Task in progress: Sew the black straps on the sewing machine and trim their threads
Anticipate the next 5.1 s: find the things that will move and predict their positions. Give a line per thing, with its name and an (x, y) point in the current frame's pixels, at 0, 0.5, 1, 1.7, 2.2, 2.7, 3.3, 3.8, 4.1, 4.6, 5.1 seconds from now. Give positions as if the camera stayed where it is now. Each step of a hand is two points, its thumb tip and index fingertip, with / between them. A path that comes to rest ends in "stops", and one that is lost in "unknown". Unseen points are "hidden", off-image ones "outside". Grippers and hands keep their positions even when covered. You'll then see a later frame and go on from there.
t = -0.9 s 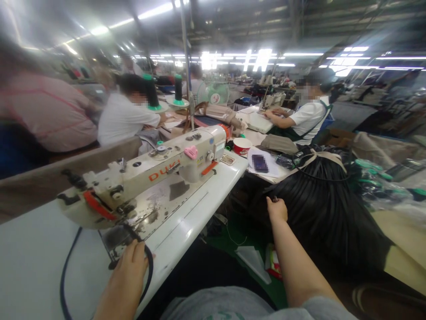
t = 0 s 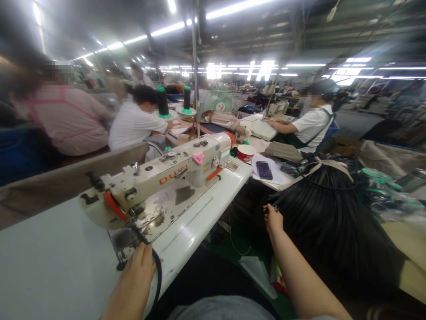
black strap: (158, 267) (158, 268) (153, 267) (158, 264) (153, 248) (125, 224) (110, 210) (99, 196) (97, 194) hidden hidden
black strap: (277, 203) (270, 207) (262, 206) (213, 209) (198, 222) (180, 235) (170, 243) (167, 241) (165, 241) (144, 247) (141, 239)
small metal thread snips: (275, 209) (266, 214) (258, 211) hidden hidden hidden hidden hidden hidden (159, 251) (158, 246)
left hand: (153, 252)/(152, 244) (152, 252)/(152, 245) (137, 257)/(147, 243) (141, 252)/(147, 240) (139, 251)/(146, 239) (139, 252)/(148, 239) (140, 250)/(147, 242) (133, 244)/(139, 237) (133, 244)/(139, 238) (123, 219)/(123, 208) (128, 214)/(127, 205)
right hand: (264, 204)/(262, 208) (256, 209)/(253, 215) (248, 206)/(245, 211) (208, 221)/(210, 223) (201, 231)/(200, 226) (185, 248)/(189, 250) (179, 254)/(179, 248) (177, 252)/(175, 249) (174, 253)/(172, 249) (157, 256)/(150, 244) (153, 251)/(149, 241)

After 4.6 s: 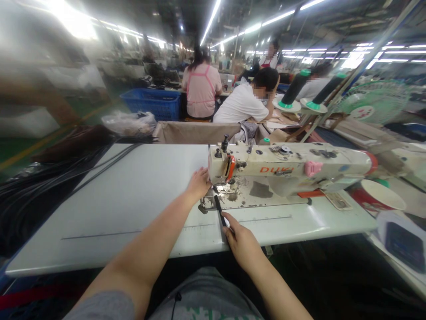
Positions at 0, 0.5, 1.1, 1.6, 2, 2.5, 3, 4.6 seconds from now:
black strap: hidden hidden hidden (195, 158) (176, 167) (163, 175) (158, 180) hidden
black strap: (220, 212) (218, 204) (218, 200) (218, 200) (215, 199) (215, 199) (213, 194) (212, 187)
small metal thread snips: (228, 224) (226, 219) (225, 214) (225, 213) (203, 211) (185, 211) (216, 217) (218, 220)
left hand: (211, 180)/(213, 171) (214, 178)/(216, 171) (213, 174)/(214, 171) (197, 172)/(195, 176) (183, 197)/(180, 196) (171, 215)/(167, 212) (153, 220)/(153, 217) unknown
right hand: (227, 227)/(222, 212) (223, 219)/(221, 209) (223, 215)/(220, 205) (223, 213)/(220, 212) (199, 206)/(198, 217) (183, 204)/(183, 218) (220, 217)/(218, 203) (221, 221)/(219, 207)

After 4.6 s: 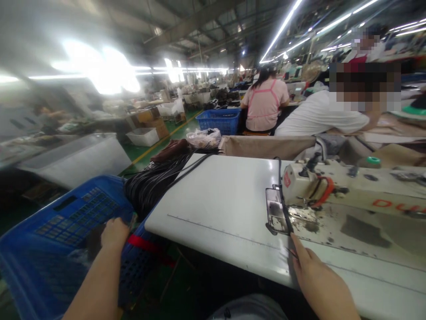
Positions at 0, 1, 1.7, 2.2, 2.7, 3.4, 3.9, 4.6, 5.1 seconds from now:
black strap: (286, 209) (292, 226) (294, 236) (286, 211) (284, 205) (283, 203) (278, 191) (272, 177) (267, 179)
small metal thread snips: (292, 252) (294, 259) (312, 260) (321, 259) (321, 262) (322, 263) stops
right hand: (297, 253)/(293, 235) (298, 258)/(296, 238) (308, 255)/(299, 246) (309, 254)/(304, 256) (310, 254)/(304, 257) (311, 255)/(305, 258) (311, 255)/(305, 259) (312, 259)/(307, 262) (313, 260)/(307, 263)

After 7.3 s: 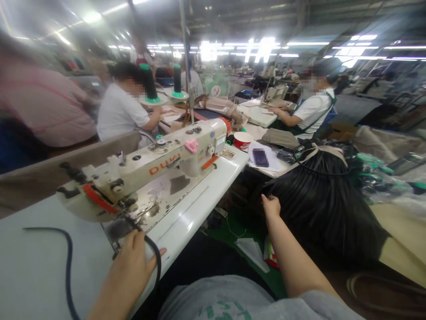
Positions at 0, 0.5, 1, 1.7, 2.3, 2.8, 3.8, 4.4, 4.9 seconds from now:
black strap: (156, 253) (153, 254) (154, 254) (153, 256) (151, 257) (151, 254) (119, 220) (108, 210) (87, 193)
black strap: hidden (248, 211) (259, 193) (257, 190) (225, 191) (195, 221) (162, 231) stops
small metal thread snips: hidden (241, 224) (258, 202) (256, 196) hidden hidden hidden hidden hidden
left hand: (158, 243)/(147, 232) (145, 242)/(147, 236) (150, 242)/(147, 234) (142, 240)/(144, 233) (138, 242)/(145, 232) (136, 241)/(142, 231) (136, 240)/(141, 232) (138, 239)/(143, 232) (127, 236)/(135, 225)

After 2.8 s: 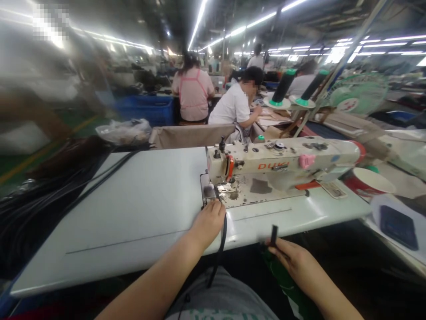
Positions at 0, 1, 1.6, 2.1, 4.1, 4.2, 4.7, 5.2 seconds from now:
black strap: (224, 229) (215, 189) (211, 178) (206, 159) hidden hidden hidden (197, 159)
black strap: (274, 236) (241, 220) (238, 220) (239, 220) (221, 206) (221, 206) (221, 203) (224, 210)
small metal thread snips: hidden hidden hidden hidden (233, 226) (233, 226) (232, 223) (237, 216)
left hand: (218, 211)/(223, 207) (219, 211)/(223, 207) (220, 211)/(223, 208) (213, 203)/(219, 199) unknown
right hand: (270, 249)/(264, 244) (247, 239)/(244, 234) (245, 239)/(242, 234) (246, 240)/(242, 235) (229, 224)/(224, 213) (229, 224)/(224, 212) (229, 222)/(224, 211) (233, 216)/(230, 207)

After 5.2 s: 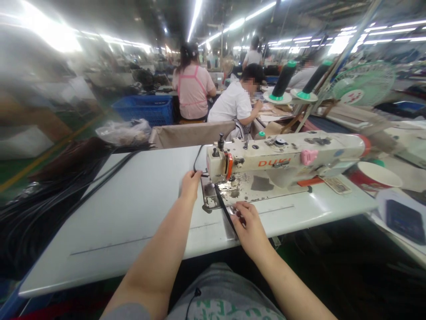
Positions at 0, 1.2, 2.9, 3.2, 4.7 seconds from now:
black strap: (197, 158) (163, 181) hidden hidden hidden
black strap: (224, 209) (217, 197) (213, 186) (216, 190) (222, 207)
small metal thread snips: (238, 214) (193, 206) (226, 221) (225, 223) (239, 213)
left hand: (200, 170)/(202, 173) (175, 213)/(173, 212) unknown
right hand: (234, 215)/(231, 206) (193, 205)/(197, 214) (225, 218)/(223, 205) (225, 219)/(223, 205) (232, 213)/(229, 212)

